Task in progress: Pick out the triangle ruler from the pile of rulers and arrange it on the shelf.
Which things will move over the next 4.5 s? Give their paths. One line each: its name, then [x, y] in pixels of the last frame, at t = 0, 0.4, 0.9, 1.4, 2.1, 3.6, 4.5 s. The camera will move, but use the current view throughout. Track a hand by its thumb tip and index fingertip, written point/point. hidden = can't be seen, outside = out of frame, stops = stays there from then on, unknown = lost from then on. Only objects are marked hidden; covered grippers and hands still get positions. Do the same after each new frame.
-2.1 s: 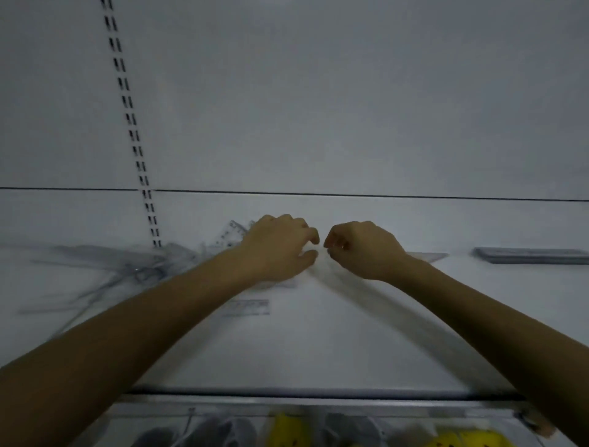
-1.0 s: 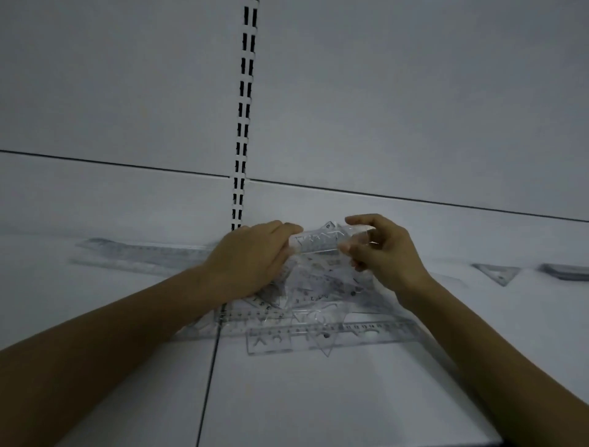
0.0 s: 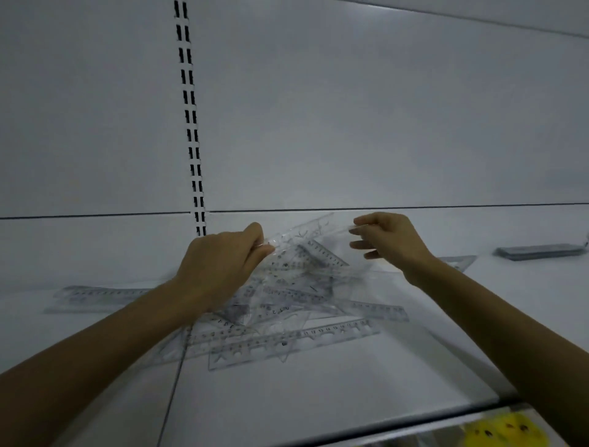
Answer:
short clear stencil ruler: [290, 237] [375, 257] [452, 242] [445, 234] [375, 235] [487, 226] [538, 251]
clear triangle ruler: [354, 234] [449, 256] [455, 263] [451, 267] [442, 265] [456, 262] [456, 262]
left hand: [273, 244]/[252, 251] [363, 250]/[346, 249] [443, 244]/[413, 242] [436, 237]/[413, 239] [367, 239]/[339, 245] [475, 227]/[467, 244] [494, 263]/[467, 254]
right hand: [359, 225]/[352, 224] [451, 251]/[478, 261] [468, 257]/[463, 258] [457, 253]/[448, 258] [457, 257]/[451, 262] [480, 241]/[473, 233] [566, 244]/[574, 248]

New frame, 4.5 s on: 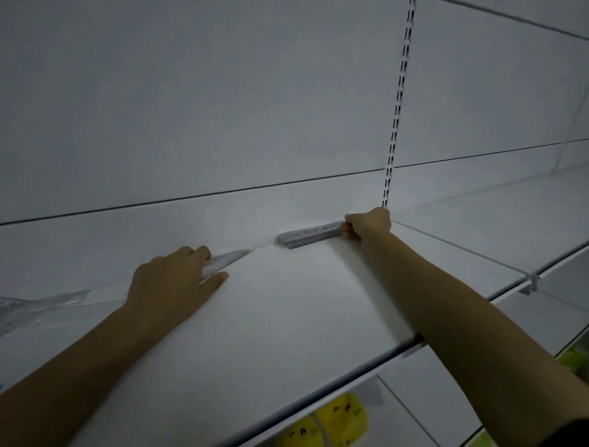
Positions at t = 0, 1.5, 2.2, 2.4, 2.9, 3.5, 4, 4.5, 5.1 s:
short clear stencil ruler: [329, 229] [298, 238] [298, 238] [298, 238] [298, 238] hidden hidden hidden hidden
clear triangle ruler: hidden hidden hidden hidden outside [77, 315] [203, 260] [215, 266] [216, 263]
clear triangle ruler: hidden hidden hidden hidden outside outside [161, 268] [157, 281] [158, 276]
left hand: [227, 265]/[210, 256] outside outside outside outside outside [122, 263]/[129, 272] [127, 270]/[127, 284] [124, 264]/[130, 255]
right hand: [346, 219]/[358, 222] outside outside outside outside [66, 249]/[89, 248] [209, 243]/[191, 252] [220, 273]/[216, 257] [222, 244]/[215, 241]

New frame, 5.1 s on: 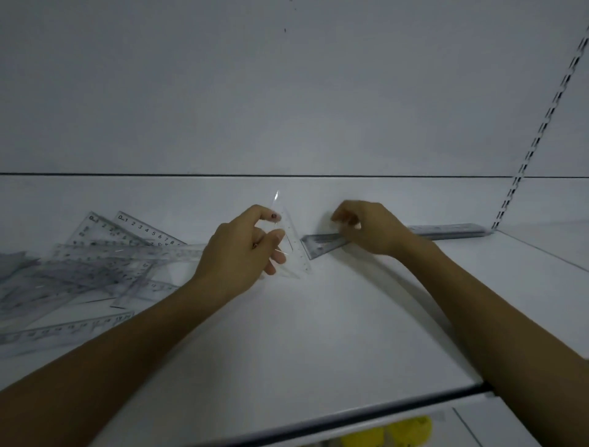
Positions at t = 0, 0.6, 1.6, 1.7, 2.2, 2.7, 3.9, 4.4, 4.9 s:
clear triangle ruler: [285, 243] [260, 256] [248, 259] [247, 258] [255, 253] stops
clear triangle ruler: hidden hidden hidden hidden hidden hidden outside outside [37, 223]
clear triangle ruler with black numbers: hidden hidden hidden hidden hidden hidden hidden outside [98, 233]
left hand: [280, 227]/[281, 220] [247, 227]/[262, 242] [218, 262]/[200, 248] [218, 264]/[203, 251] [125, 268]/[135, 256] outside/[26, 269] outside outside [77, 204]/[83, 187]
right hand: [341, 226]/[333, 221] [279, 240]/[279, 238] [248, 258]/[245, 257] [246, 256]/[242, 252] [123, 309]/[148, 262] [39, 244]/[70, 252] [131, 245]/[137, 225] [84, 235]/[95, 238] [202, 196]/[212, 186]

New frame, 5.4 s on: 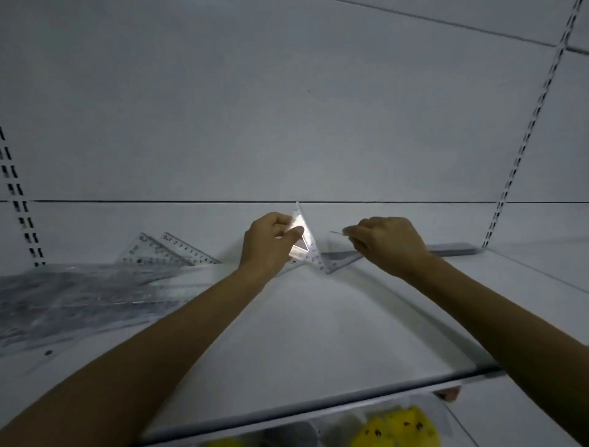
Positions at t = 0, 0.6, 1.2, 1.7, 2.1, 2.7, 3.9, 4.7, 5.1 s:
clear triangle ruler: [348, 236] [336, 260] [343, 258] stops
clear triangle ruler with black numbers: [302, 241] [292, 255] [297, 224] [275, 239] [280, 231] [267, 267] hidden [281, 266] [281, 266]
clear triangle ruler with black numbers: [147, 252] [147, 252] [147, 252] [147, 252] [147, 252] [147, 252] hidden [157, 236] [161, 237]
left hand: [300, 228]/[295, 226] [286, 239]/[289, 232] [270, 213]/[274, 219] [258, 255]/[264, 253] [270, 274]/[269, 267] [253, 279]/[257, 268] [189, 273]/[197, 263] [70, 292]/[101, 271] [70, 293]/[101, 272]
right hand: [358, 242]/[349, 236] [344, 261]/[334, 256] [324, 225]/[316, 222] [287, 232]/[278, 225] [289, 225]/[283, 219] [265, 271]/[259, 271] [231, 259]/[226, 240] [165, 230]/[175, 225] [170, 235]/[177, 228]

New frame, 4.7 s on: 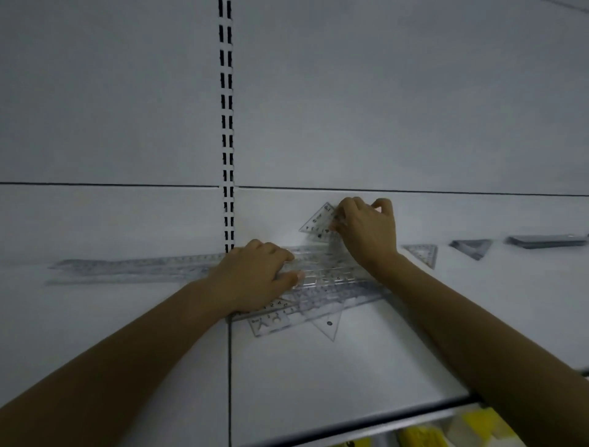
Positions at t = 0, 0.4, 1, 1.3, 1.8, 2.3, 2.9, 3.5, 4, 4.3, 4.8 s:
clear triangle ruler with black numbers: [325, 222] [326, 224] [337, 218] [341, 227] [330, 233] [372, 219] [498, 217] [495, 234] [484, 247] [498, 250] hidden
clear triangle ruler with black numbers: hidden hidden hidden hidden hidden [287, 220] [471, 227] [463, 212] [467, 224] [478, 228] [476, 248]
left hand: [305, 272]/[296, 254] [305, 273]/[295, 255] [302, 273]/[290, 233] [313, 282]/[309, 243] [284, 223]/[283, 234] [262, 205]/[274, 211] [472, 209]/[478, 222] [451, 218]/[460, 209] [461, 222]/[458, 209] [489, 224]/[473, 215] [495, 243]/[490, 238]
right hand: [338, 217]/[345, 213] [338, 221]/[345, 215] [347, 218]/[352, 213] [343, 228]/[341, 220] [351, 210]/[343, 219] [376, 207]/[378, 190] [492, 214]/[487, 194] [505, 240]/[488, 222] [493, 240]/[480, 234] [495, 241]/[490, 228] [492, 250]/[479, 244]

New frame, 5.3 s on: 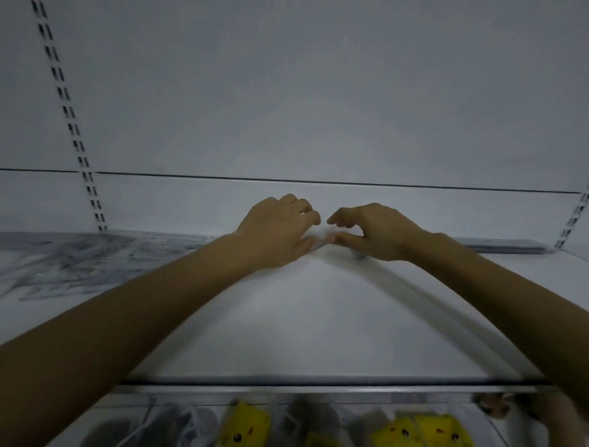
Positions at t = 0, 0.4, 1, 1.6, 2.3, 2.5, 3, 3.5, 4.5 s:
clear triangle ruler: hidden hidden [133, 240] [95, 193] [87, 178] [125, 177] [371, 183] [414, 220] [378, 234]
short clear straight ruler: hidden hidden hidden hidden [74, 219] [122, 205] [407, 213] [490, 232] [498, 238]
left hand: [318, 232]/[322, 211] [146, 268]/[165, 241] [106, 232]/[134, 233] [63, 186]/[96, 192] [64, 183]/[82, 200] [97, 182]/[112, 198] [354, 191]/[357, 203] [393, 226]/[400, 236] [333, 178]/[348, 208]
right hand: [325, 234]/[325, 219] [166, 246]/[186, 230] [160, 205]/[186, 226] [162, 221]/[171, 221] [128, 225]/[132, 220] [164, 206]/[164, 203] [422, 213]/[418, 210] [490, 236]/[490, 240] [397, 240]/[401, 239]

